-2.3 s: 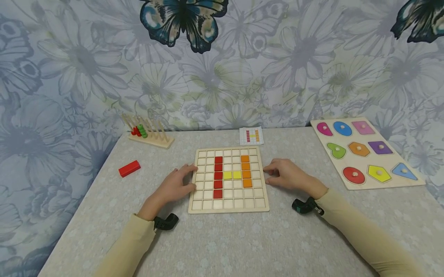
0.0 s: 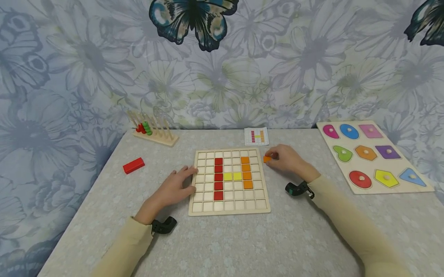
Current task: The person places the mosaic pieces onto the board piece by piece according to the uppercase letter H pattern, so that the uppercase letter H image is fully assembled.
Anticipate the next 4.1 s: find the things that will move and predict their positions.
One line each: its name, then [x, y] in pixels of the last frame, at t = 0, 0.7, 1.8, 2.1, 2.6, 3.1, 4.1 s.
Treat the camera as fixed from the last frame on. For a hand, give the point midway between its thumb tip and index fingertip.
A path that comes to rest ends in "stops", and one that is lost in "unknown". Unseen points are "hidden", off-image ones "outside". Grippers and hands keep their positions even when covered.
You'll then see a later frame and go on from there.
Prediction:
orange square mosaic tile: [267, 159] [276, 166] [276, 168] [272, 170] [260, 183] [254, 195] [253, 195]
right hand: [261, 160] [268, 168] [269, 170] [265, 172] [253, 185] [245, 196] [244, 197]

